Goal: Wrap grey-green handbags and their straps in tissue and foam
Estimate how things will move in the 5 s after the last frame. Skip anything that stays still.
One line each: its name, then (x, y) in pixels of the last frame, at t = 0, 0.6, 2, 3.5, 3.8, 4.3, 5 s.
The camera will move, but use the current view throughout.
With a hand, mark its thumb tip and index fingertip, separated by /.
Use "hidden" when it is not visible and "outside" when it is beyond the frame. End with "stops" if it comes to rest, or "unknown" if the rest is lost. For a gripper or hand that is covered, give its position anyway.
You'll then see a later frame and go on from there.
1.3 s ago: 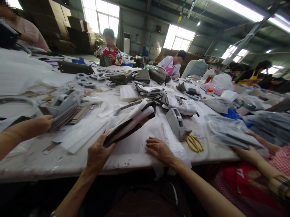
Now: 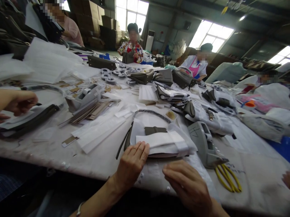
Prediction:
grey-green handbag wrapped in white foam: (158, 139) (154, 141) (156, 139) (162, 138) (163, 138) (158, 139) (160, 139)
right hand: (169, 177)/(161, 173) (140, 125)/(139, 129) (140, 126)/(141, 127) (149, 141)/(147, 141) (150, 153)/(149, 154) (138, 128)/(139, 128) (146, 125)/(146, 128)

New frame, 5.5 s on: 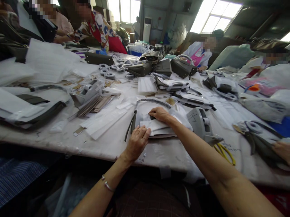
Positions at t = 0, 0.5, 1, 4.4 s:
left hand: (146, 137)/(152, 130) (146, 136)/(151, 128) (146, 130)/(149, 121) (146, 139)/(150, 140)
right hand: (150, 114)/(148, 115) (149, 115)/(146, 114) (161, 166)/(152, 161) (154, 146)/(153, 145)

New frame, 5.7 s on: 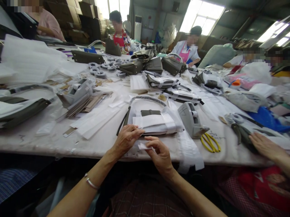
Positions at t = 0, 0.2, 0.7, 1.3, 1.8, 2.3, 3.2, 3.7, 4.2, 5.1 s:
piece of clear tape: (144, 145) (141, 144) (140, 132) (137, 118) (137, 116) (138, 117) (138, 116) (138, 116) (138, 116) hidden
strip of clear tape: hidden hidden hidden hidden hidden hidden hidden hidden (208, 122) (140, 115)
left hand: (140, 133)/(144, 131) (140, 133)/(141, 131) (138, 135)/(143, 134) (137, 127)/(136, 115) (137, 125)/(141, 122) (151, 131)/(146, 124) (150, 134)/(146, 123) (149, 131)/(145, 122) (150, 130)/(145, 122) (153, 133)/(146, 123)
right hand: (146, 147)/(147, 147) (142, 150)/(146, 134) (145, 136)/(145, 134) (138, 115)/(139, 115) (140, 115)/(140, 115) (140, 115)/(141, 114) (144, 101)/(143, 100) (208, 118)/(209, 122) (209, 119)/(209, 122) (145, 116)/(146, 118)

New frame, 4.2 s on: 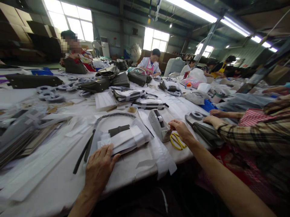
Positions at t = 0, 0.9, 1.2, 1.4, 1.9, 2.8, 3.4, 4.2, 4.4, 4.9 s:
coiled strap wrapped in tissue: hidden hidden hidden hidden hidden hidden hidden (48, 96) (57, 94) (83, 88)
strip of clear tape: (168, 127) (111, 140) (112, 144) (112, 144) (110, 154) stops
left hand: (117, 153)/(112, 144) (121, 155)/(112, 146) (120, 155)/(113, 146) (119, 155)/(113, 146) (119, 155)/(113, 146) (92, 134)/(88, 131) (98, 122)/(98, 123) (65, 103)/(59, 97) unknown
right hand: (169, 123)/(170, 126) (107, 140)/(108, 141) (107, 141)/(106, 139) (105, 143)/(104, 137) (106, 128)/(108, 128) (96, 142)/(104, 144) (104, 133)/(108, 135) (106, 136)/(109, 138) (106, 139)/(109, 139) (106, 135)/(108, 138)

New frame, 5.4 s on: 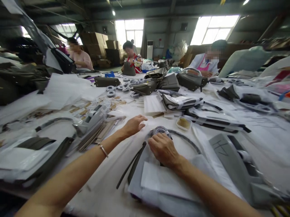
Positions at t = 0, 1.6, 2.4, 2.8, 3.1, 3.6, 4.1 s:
coiled strap wrapped in tissue: (160, 135) (164, 139) stops
right hand: (151, 142)/(151, 146) (167, 134)/(164, 129) stops

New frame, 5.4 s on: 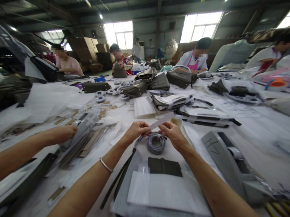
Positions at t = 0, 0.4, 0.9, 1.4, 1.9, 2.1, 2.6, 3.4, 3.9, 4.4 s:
coiled strap wrapped in tissue: (156, 143) (156, 143) (154, 141) (151, 140) (149, 138) (149, 139) (150, 141) (152, 145) stops
small paper strip with tan backing: (161, 122) (170, 127) (164, 143) (153, 133) (154, 142) (155, 144) (152, 135) (152, 136) (152, 134) (149, 134)
left hand: (152, 128)/(151, 130) (153, 136)/(154, 128) (154, 134)/(154, 131) (153, 133)/(152, 130) (152, 124)/(148, 133) (156, 127)/(152, 131) (148, 129)/(146, 131) (151, 139)/(152, 137) (151, 139)/(152, 136) (148, 134)/(150, 131)
right hand: (159, 124)/(158, 123) (163, 132)/(164, 132) (160, 143)/(159, 143) (156, 135)/(153, 136) (153, 133)/(152, 136) (153, 134)/(151, 137) (152, 136)/(149, 137) (151, 133)/(152, 134) (151, 139)/(153, 136) (154, 136)/(150, 137)

